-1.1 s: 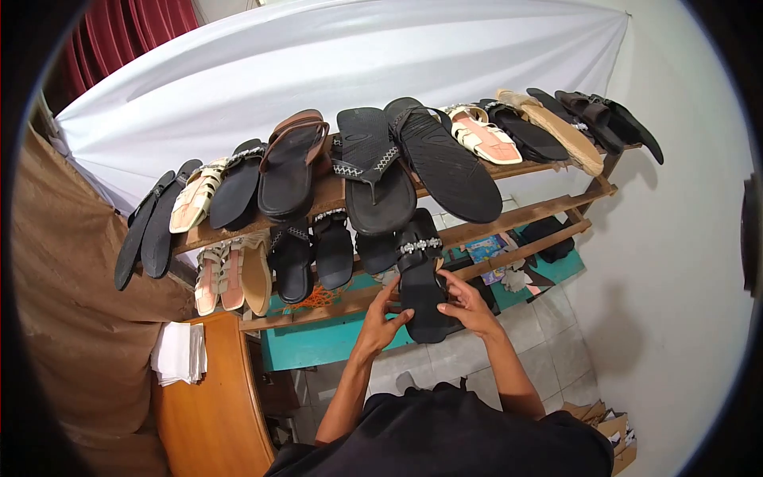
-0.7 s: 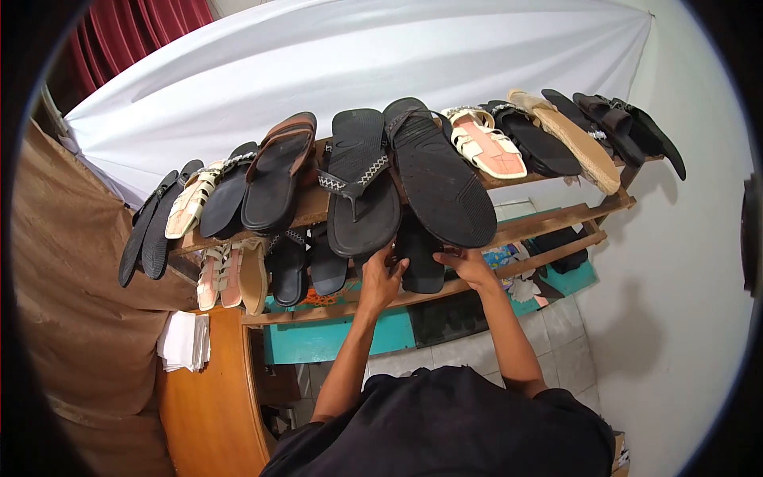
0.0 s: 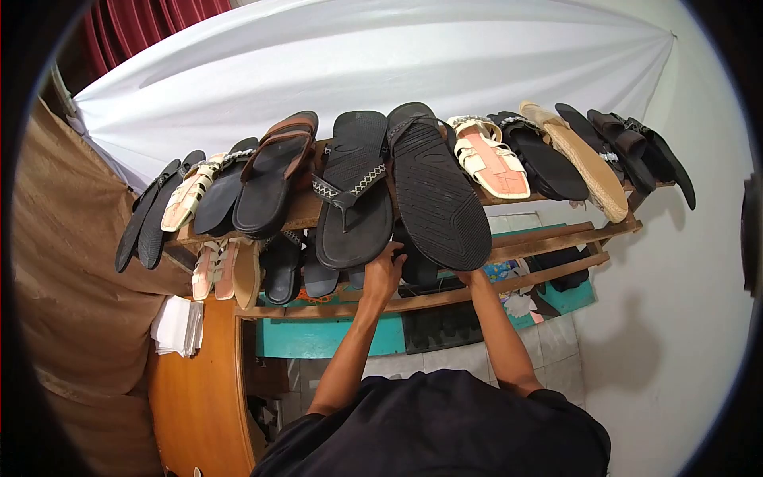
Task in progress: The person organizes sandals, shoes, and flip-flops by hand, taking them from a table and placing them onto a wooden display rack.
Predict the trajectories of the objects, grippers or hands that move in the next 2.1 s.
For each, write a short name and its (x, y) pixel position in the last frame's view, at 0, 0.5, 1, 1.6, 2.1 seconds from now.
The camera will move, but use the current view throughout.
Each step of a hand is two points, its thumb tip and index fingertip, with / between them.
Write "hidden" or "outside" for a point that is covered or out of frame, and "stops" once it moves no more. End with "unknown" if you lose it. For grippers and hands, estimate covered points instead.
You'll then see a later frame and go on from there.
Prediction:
left hand: (404, 258)/(399, 247) (418, 276)/(399, 251) (416, 277)/(403, 258) (339, 351)/(349, 337) outside/(252, 466)
right hand: (436, 245)/(440, 236) (425, 261)/(433, 246) (434, 272)/(434, 254) (385, 338)/(376, 324) (262, 445)/(256, 436)

